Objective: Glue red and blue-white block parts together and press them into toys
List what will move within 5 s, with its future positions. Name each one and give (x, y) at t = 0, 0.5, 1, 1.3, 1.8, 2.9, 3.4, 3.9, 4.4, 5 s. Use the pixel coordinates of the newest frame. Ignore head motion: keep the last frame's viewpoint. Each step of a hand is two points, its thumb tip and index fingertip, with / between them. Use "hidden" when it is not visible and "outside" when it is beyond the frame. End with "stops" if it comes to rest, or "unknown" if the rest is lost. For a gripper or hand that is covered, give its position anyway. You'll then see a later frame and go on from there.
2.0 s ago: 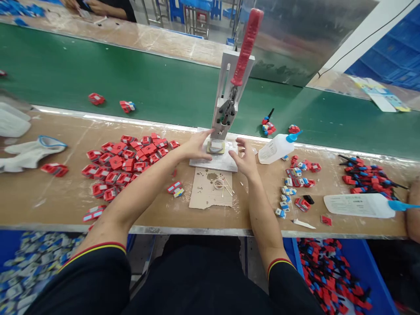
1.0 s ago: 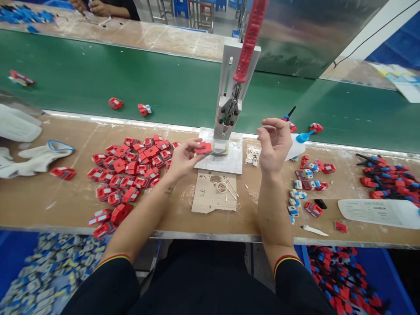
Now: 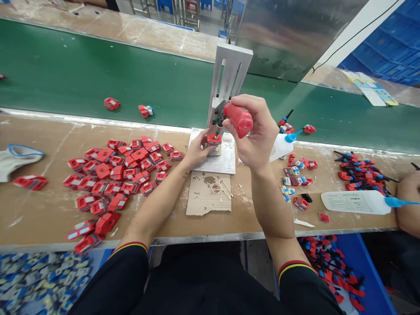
red press lever handle: (238, 118) (230, 138) (228, 141) (229, 138) (220, 147) (217, 140) stops
red block part: (112, 103) (112, 103) (112, 103) (112, 103) (112, 103) (154, 104) (177, 133) (192, 167) (189, 166) (200, 172)
cotton swab: hidden hidden hidden hidden hidden hidden hidden (213, 187) (221, 186) (224, 173)
left hand: (215, 147)/(213, 131) (216, 148)/(214, 134) (216, 149)/(215, 137) (216, 150)/(215, 135) (216, 149)/(216, 142) (161, 111)/(155, 103) (179, 144)/(172, 125) (194, 175)/(188, 170) (186, 169)/(194, 164) (208, 187)/(207, 171)
right hand: (225, 118)/(226, 103) (221, 137)/(220, 125) (225, 146)/(235, 150) (222, 142)/(238, 149) (207, 158)/(224, 159) (249, 163)/(249, 165) (229, 191)/(228, 185) (215, 189)/(213, 191) (220, 184)/(225, 186) (229, 170)/(238, 173)

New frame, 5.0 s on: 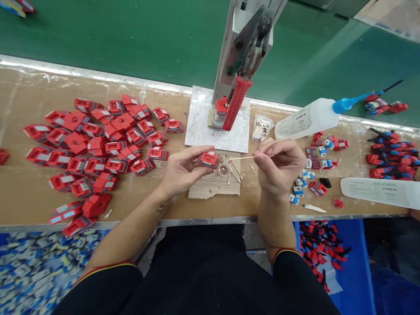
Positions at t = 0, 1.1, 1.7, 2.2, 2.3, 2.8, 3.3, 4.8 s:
cotton swab: (241, 157) (219, 162) (237, 160) (228, 166) (227, 166) (227, 165) (219, 167) (230, 167)
left hand: (216, 171)/(214, 150) (221, 175)/(213, 160) (218, 173)/(210, 158) (215, 166)/(208, 154) (214, 166)/(208, 154) (220, 169)/(215, 160) (220, 169)/(216, 160) (216, 165)/(213, 158)
right hand: (253, 155)/(262, 158) (226, 162)/(235, 167) (243, 160)/(252, 166) (227, 165)/(231, 170) (227, 165)/(231, 170) (239, 162)/(247, 167) (225, 164)/(235, 169) (231, 164)/(241, 169)

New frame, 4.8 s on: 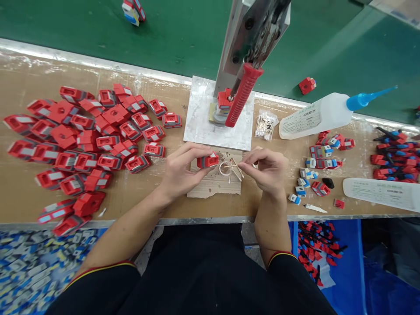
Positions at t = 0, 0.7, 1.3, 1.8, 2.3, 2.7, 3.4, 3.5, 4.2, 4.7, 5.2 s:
red block part: (208, 161) (210, 163) (209, 162) (200, 159) (203, 165) (225, 205) (224, 208) (221, 210) (218, 200) (228, 235) (217, 205)
blue-white block part with yellow stripe: hidden hidden hidden hidden (310, 171) (263, 198) (252, 215) (246, 225) (233, 214) (230, 257) (218, 224)
cotton swab: (232, 166) (222, 166) (237, 162) hidden hidden hidden hidden hidden hidden hidden hidden
left hand: (216, 164)/(214, 156) (217, 166)/(218, 158) (216, 166)/(216, 157) (210, 168)/(203, 150) (214, 178)/(204, 153) (230, 223)/(222, 186) (224, 223)/(225, 190) (222, 226)/(223, 192) (234, 221)/(224, 181) (238, 271)/(249, 237) (226, 237)/(226, 197)
right hand: (233, 163)/(243, 168) (227, 163)/(237, 168) (248, 160)/(255, 166) (268, 177)/(270, 166) (300, 171)/(302, 161) (260, 219)/(268, 197) (245, 232)/(257, 211) (235, 234)/(248, 225) (224, 217)/(236, 220) (237, 274)/(228, 218) (229, 233)/(220, 187)

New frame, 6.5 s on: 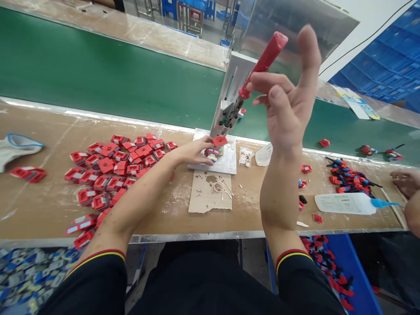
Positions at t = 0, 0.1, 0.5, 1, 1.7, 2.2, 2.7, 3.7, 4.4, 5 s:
red and white assembled block toy: (220, 142) (220, 142) (218, 142) (217, 141) (201, 166) (237, 196) (270, 194) (238, 127) (282, 138) (282, 138)
red press lever handle: (264, 64) (262, 68) (228, 144) (233, 136) (258, 56) (258, 56) (258, 56) (258, 56) (260, 53) (240, 132)
red block part: (210, 151) (209, 152) (209, 153) (217, 155) (199, 187) (216, 226) (218, 230) (201, 136) (216, 140) (219, 141)
blue-white block part with yellow stripe: (213, 157) (212, 159) (211, 159) (217, 161) (187, 197) (201, 236) (205, 244) (195, 142) (215, 149) (218, 150)
left hand: (212, 165)/(218, 153) (212, 165)/(218, 153) (211, 165)/(217, 154) (217, 167)/(221, 154) (180, 208)/(200, 181) (191, 263)/(220, 219) (197, 269)/(223, 222) (205, 146)/(201, 131) (216, 150)/(215, 136) (218, 149)/(217, 137)
right hand: (266, 93)/(285, 40) (260, 110)/(283, 60) (229, 147)/(246, 113) (217, 138)/(223, 121) (227, 186)/(229, 167) (223, 218)/(243, 189) (282, 205)/(252, 181) (238, 131)/(236, 123) (251, 74)/(258, 36) (229, 132)/(236, 115)

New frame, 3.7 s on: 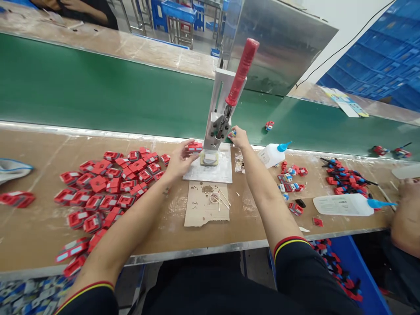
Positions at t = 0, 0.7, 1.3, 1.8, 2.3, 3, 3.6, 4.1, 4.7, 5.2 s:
red and white assembled block toy: (232, 134) (272, 151) stops
red press lever handle: (241, 72) (244, 69) (231, 145) (225, 155) (225, 155) (217, 155) stops
red block part: (194, 147) (210, 149) (213, 150) (213, 150) (213, 150) (211, 150) stops
blue-white block part with yellow stripe: (188, 153) (210, 158) (213, 159) (213, 159) (212, 159) (210, 158) stops
red block part: (165, 158) (165, 158) (165, 158) (165, 158) (165, 158) (165, 158) (166, 156) (166, 153) (196, 178) (211, 194)
left hand: (199, 156)/(195, 141) (212, 158)/(209, 144) (213, 158)/(211, 146) (212, 158)/(211, 147) (213, 159)/(213, 149) (212, 159)/(212, 153) (184, 160)/(185, 145) (174, 161)/(171, 151) (199, 184)/(197, 172) (213, 200)/(214, 188)
right hand: (232, 138)/(230, 130) (236, 89)/(241, 53) (220, 145)/(225, 129) (229, 160)/(230, 160) (229, 161)/(234, 164) (208, 165)/(224, 169) (240, 171)/(242, 171) (221, 206)/(220, 199) (220, 192)/(221, 196) (229, 189)/(233, 190)

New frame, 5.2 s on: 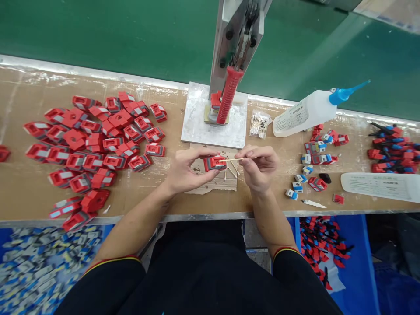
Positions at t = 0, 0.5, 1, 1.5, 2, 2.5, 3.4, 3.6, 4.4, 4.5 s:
red block part: (215, 163) (216, 164) (214, 163) (212, 162) (211, 163) (210, 161) (203, 151) (209, 156) stops
left hand: (218, 170)/(220, 155) (217, 171)/(221, 156) (216, 170)/(220, 156) (215, 169)/(219, 157) (215, 168)/(219, 157) (213, 167)/(216, 155) (205, 159)/(208, 145) (208, 163)/(215, 151) stops
right hand: (241, 159)/(246, 159) (234, 160)/(238, 162) (235, 160)/(237, 161) (235, 159)/(238, 160) (234, 161)/(236, 161) (243, 159)/(247, 159) (232, 163)/(233, 165) (238, 160)/(239, 161) (230, 161)/(231, 161) (231, 159)/(233, 161)

